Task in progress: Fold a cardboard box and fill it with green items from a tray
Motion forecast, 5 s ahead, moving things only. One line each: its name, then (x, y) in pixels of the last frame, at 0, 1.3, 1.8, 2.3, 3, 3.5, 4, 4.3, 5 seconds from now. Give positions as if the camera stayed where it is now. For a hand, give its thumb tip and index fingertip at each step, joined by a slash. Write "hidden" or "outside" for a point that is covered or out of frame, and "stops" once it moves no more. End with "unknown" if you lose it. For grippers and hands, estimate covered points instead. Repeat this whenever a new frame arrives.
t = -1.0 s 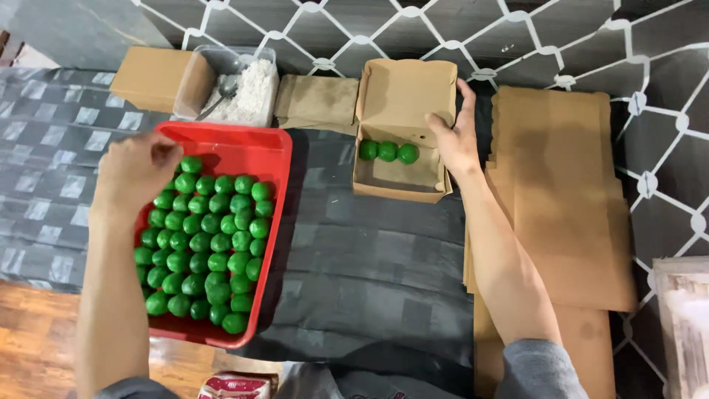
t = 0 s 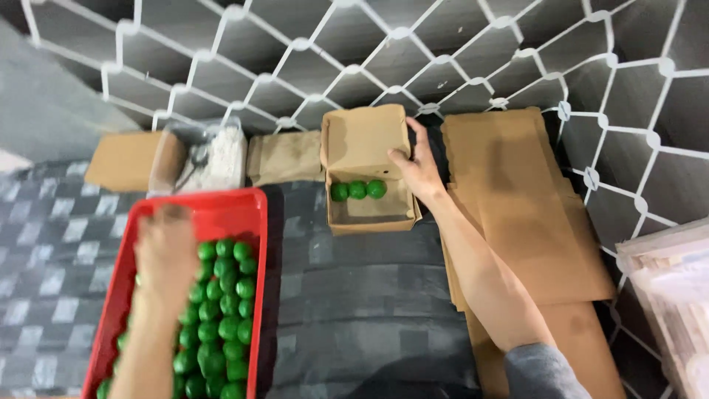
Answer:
small green ball: hidden (155, 242) (155, 242) (157, 239) (163, 230) (349, 202) hidden hidden hidden
left hand: (182, 244)/(178, 216) (383, 189)/(380, 172) (152, 243)/(145, 233) (157, 241)/(148, 235) (176, 236)/(165, 222) (348, 214)/(354, 196) (341, 210)/(346, 206) (327, 208)/(337, 208) (337, 215)/(338, 211)

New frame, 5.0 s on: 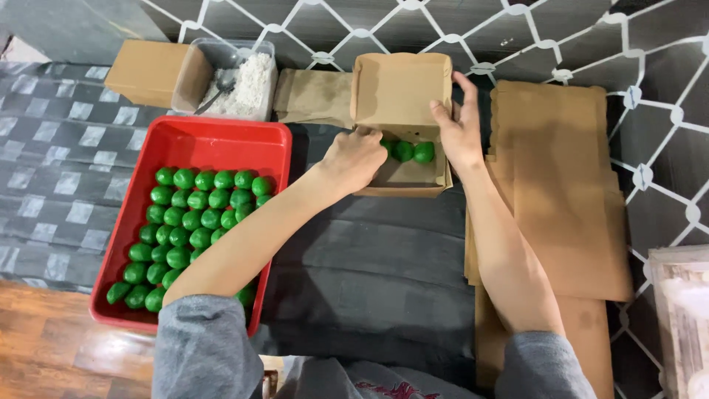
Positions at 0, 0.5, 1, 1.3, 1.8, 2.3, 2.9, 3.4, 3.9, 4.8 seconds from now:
small green ball: (244, 180) (245, 179) (245, 179) (245, 167) (358, 163) (371, 166) (383, 169) (383, 169) (383, 169) hidden
small green ball: (261, 186) (261, 186) (261, 186) (261, 186) (261, 186) (261, 186) (261, 186) (263, 183) (261, 170) (407, 177)
left hand: (363, 165)/(366, 161) (283, 164)/(278, 160) (240, 190)/(255, 169) (248, 178)/(253, 161) (356, 179)/(365, 159) (380, 171)/(384, 161) (265, 181)/(245, 170) (249, 192)/(273, 181) (262, 186)/(266, 168) (392, 170)/(408, 166)

